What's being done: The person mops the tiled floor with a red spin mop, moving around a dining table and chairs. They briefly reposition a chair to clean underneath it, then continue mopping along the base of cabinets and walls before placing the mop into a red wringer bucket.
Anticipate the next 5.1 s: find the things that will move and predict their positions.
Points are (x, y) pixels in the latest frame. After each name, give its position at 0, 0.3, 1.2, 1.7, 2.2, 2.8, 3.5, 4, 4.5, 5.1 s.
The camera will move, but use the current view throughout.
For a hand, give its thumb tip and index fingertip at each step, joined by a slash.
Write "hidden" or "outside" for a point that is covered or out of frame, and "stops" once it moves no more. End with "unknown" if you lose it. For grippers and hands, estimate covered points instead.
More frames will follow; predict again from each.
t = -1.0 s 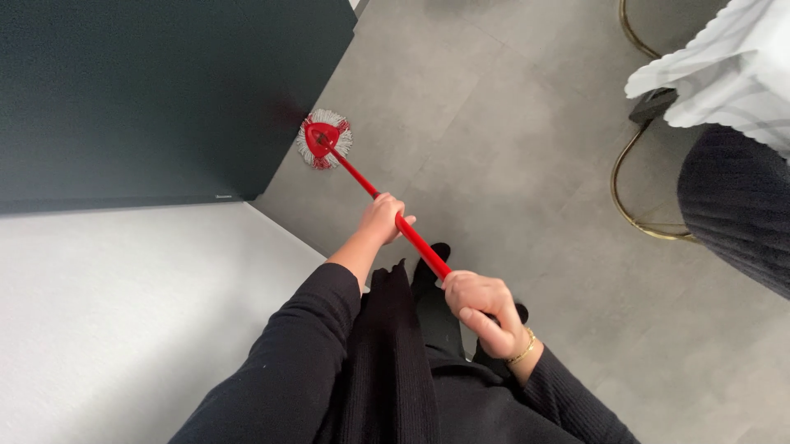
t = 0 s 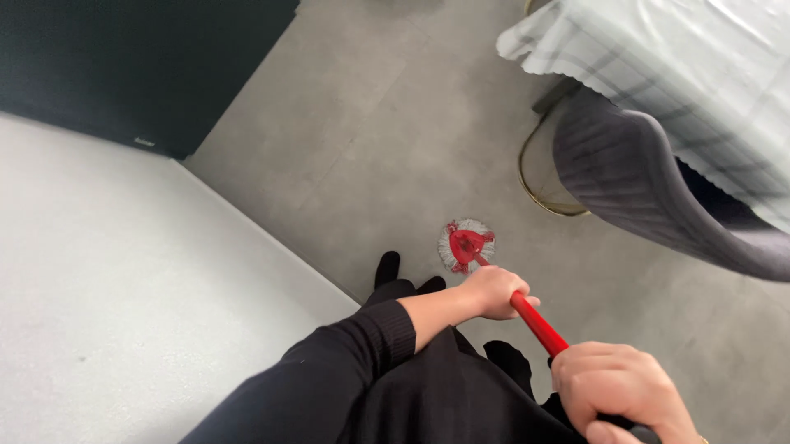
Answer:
red spin mop: (489, 268) (390, 227) (192, 160) (302, 204) (438, 274) (561, 169) outside outside outside outside
left hand: (538, 302)/(510, 309) (459, 255)/(446, 265) (267, 169)/(258, 172) (365, 201)/(359, 209) (481, 242)/(478, 264) (591, 151)/(581, 178) outside outside outside outside
right hand: (590, 423)/(603, 430) (508, 349)/(526, 353) (241, 183)/(248, 195) (403, 212)/(410, 218) (614, 246)/(632, 248) outside outside outside outside outside

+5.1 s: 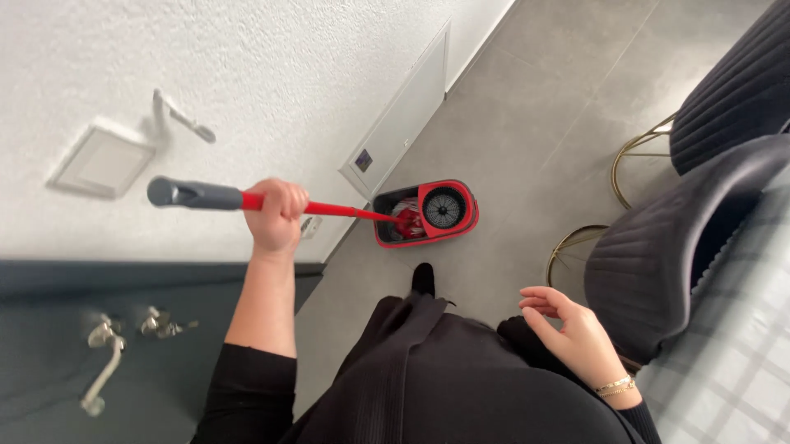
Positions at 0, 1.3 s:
red spin mop: (323, 208) (308, 133)
left hand: (281, 183)/(282, 217) (279, 80)/(284, 102)
right hand: (528, 315)/(521, 300) (557, 193)/(563, 174)

